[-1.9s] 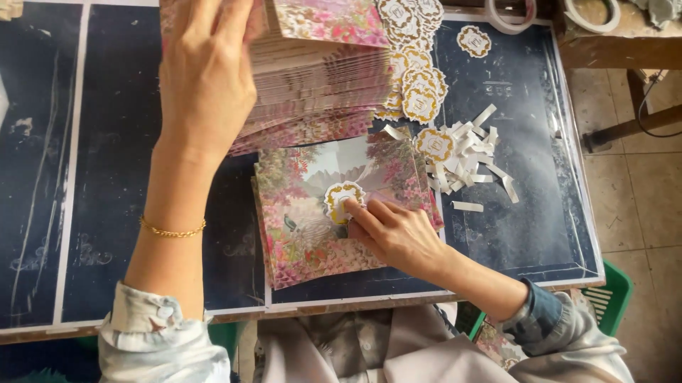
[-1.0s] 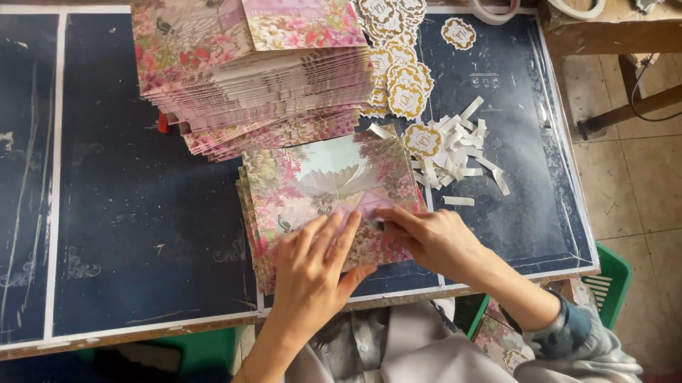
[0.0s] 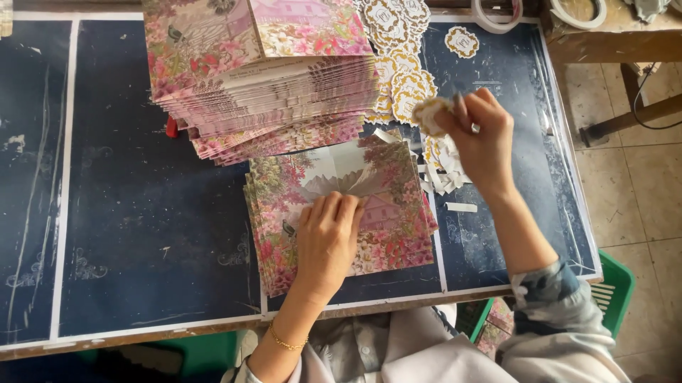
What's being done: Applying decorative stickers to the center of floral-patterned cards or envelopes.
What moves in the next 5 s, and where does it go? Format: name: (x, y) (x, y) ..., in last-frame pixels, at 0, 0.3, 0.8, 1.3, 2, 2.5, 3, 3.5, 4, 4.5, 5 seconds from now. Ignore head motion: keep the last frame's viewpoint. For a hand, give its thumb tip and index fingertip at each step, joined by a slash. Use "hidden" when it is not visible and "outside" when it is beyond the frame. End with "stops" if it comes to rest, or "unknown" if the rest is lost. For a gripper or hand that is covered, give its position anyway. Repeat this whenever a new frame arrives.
gold-bordered monogram sticker: (432, 116) (406, 147) (360, 186) (364, 190) (354, 197) (345, 212) stops
small pink craft knife: (462, 111) (405, 177) (364, 205) (366, 202) (369, 198) (369, 195) (366, 196) (359, 194) hidden hidden hidden
left hand: (361, 209)/(357, 210) (365, 207)/(369, 209) (350, 202)/(350, 217) (352, 208)/(352, 223) (324, 211)/(341, 202) (327, 228)/(316, 194) (331, 226)/(316, 194) (332, 226)/(325, 201) (331, 228)/(328, 204) (330, 228)/(327, 204) (262, 126)/(249, 87)
right hand: (435, 115)/(460, 131) (424, 157)/(423, 169) (365, 225)/(367, 196) (411, 186)/(390, 158) (374, 197)/(375, 199) (355, 212)/(365, 207) (356, 212)/(353, 190) (353, 209)/(355, 192) (432, 151)/(428, 141) (415, 141)/(434, 130) (355, 230)/(345, 214)

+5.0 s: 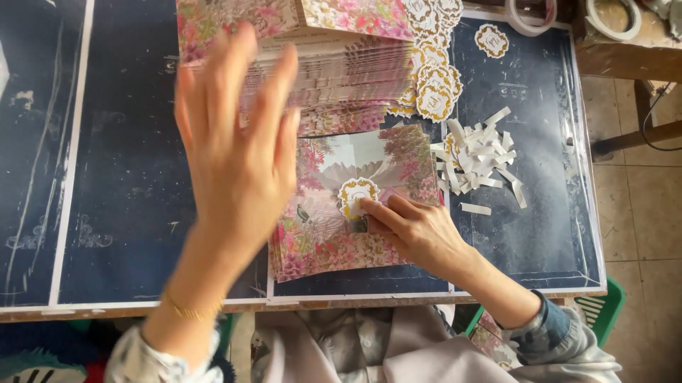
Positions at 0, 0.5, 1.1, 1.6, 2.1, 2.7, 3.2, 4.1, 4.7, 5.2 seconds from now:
floral gatefold card: (298, 11) (356, 144) (360, 198) stops
gold-bordered monogram sticker: (434, 101) (434, 101) (434, 101) (434, 96) (394, 165) (377, 194) (375, 185) (356, 193) stops
small pink craft knife: hidden hidden hidden (442, 102) (438, 142) (406, 182) (380, 213) (379, 174) (377, 176) (352, 180)
left hand: (297, 101)/(293, 57) (357, 192)/(360, 152) (394, 239)/(374, 217) (380, 205)/(367, 211) (385, 195)/(379, 194) (375, 200)/(376, 213) (363, 198)/(370, 211) (335, 212)/(324, 175) (340, 207)/(323, 173) (337, 209)/(340, 195)
right hand: (372, 220)/(364, 203) (371, 236)/(380, 228) (434, 168)/(440, 182) (438, 106)/(456, 117) (418, 167)/(421, 157) (407, 195)/(384, 168) (383, 213)/(395, 202) (369, 183)/(368, 169) (369, 184)/(373, 179) (372, 189)/(360, 180)

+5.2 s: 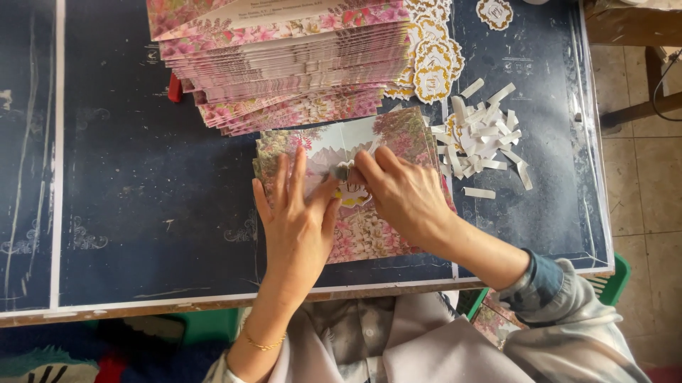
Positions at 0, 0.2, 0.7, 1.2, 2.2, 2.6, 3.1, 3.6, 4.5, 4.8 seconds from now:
floral gatefold card: (272, 5) (272, 5) (328, 68) (350, 186) stops
gold-bordered monogram sticker: hidden hidden hidden hidden (479, 107) (495, 100) (453, 120) (396, 169) (369, 180) (367, 182)
small pink craft knife: (350, 171) hidden hidden hidden (489, 126) (524, 112) (438, 145) (393, 201) (377, 207) (372, 209)
left hand: (335, 202)/(337, 188) (281, 134)/(288, 108) (313, 116)/(321, 74) (382, 235)/(368, 197) (373, 194)/(370, 189) (370, 195)/(370, 190) (364, 199)/(377, 192) (383, 201)/(390, 188) (368, 193)/(355, 145) (353, 189)/(354, 153)
right hand: (370, 180)/(358, 171) (362, 200)/(355, 182) (361, 208)/(360, 186) (405, 217)/(395, 191) (464, 137)/(491, 117) (518, 113)/(529, 138) (460, 144)/(445, 124) (406, 186)/(411, 174) (475, 143)/(489, 112) (376, 201)/(387, 193)

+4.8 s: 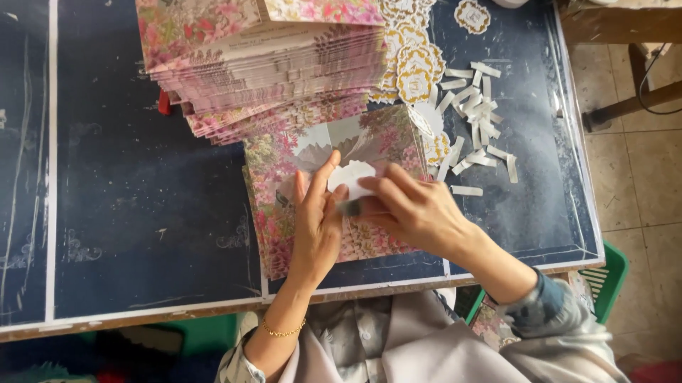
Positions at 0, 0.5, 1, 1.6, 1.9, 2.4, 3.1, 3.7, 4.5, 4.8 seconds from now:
floral gatefold card: (261, 9) (261, 9) (261, 9) (261, 9) (261, 9) (276, 24) (343, 189) stops
gold-bordered monogram sticker: (422, 121) (422, 121) (422, 121) (422, 121) (422, 121) (422, 121) (422, 121) (433, 130) (349, 173) (349, 169)
small pink craft knife: (360, 207) (372, 162) (368, 166) (359, 163) (343, 163) (341, 206) (410, 161) (472, 122) hidden hidden
left hand: (340, 188)/(341, 153) (312, 212)/(314, 158) (324, 199)/(314, 156) (329, 198)/(326, 171) (312, 182)/(315, 161) (262, 58)/(267, 17) (380, 235)/(355, 205) (362, 185)/(357, 189) (345, 187)/(345, 200) (344, 183)/(343, 198)
right hand: (364, 199)/(374, 191) (347, 180)/(349, 159) (356, 180)/(351, 161) (354, 180)/(355, 164) (356, 181)/(351, 170) (346, 197)/(343, 178) (418, 187)/(406, 186) (449, 146)/(460, 154) (381, 178)/(359, 145) (405, 185)/(388, 144)

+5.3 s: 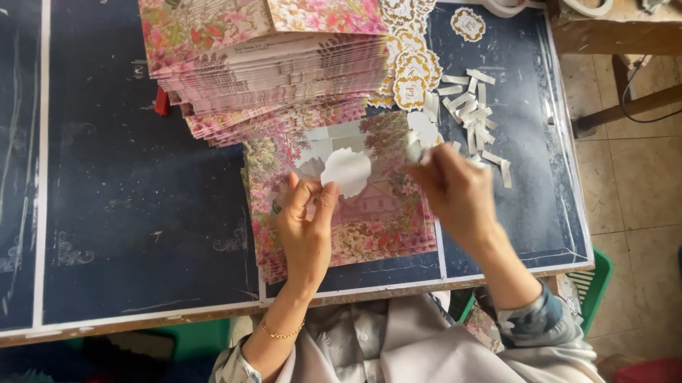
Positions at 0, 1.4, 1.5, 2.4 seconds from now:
gold-bordered monogram sticker: (346, 172) (343, 189) stops
small pink craft knife: (422, 155) (369, 168) (367, 165) (354, 170)
left hand: (336, 187)/(336, 204) (333, 206)/(309, 172) (333, 204)/(313, 170) (330, 207)/(325, 177)
right hand: (408, 170)/(425, 170) (362, 182)/(365, 172) (359, 183)/(359, 168) (354, 178)/(367, 175)

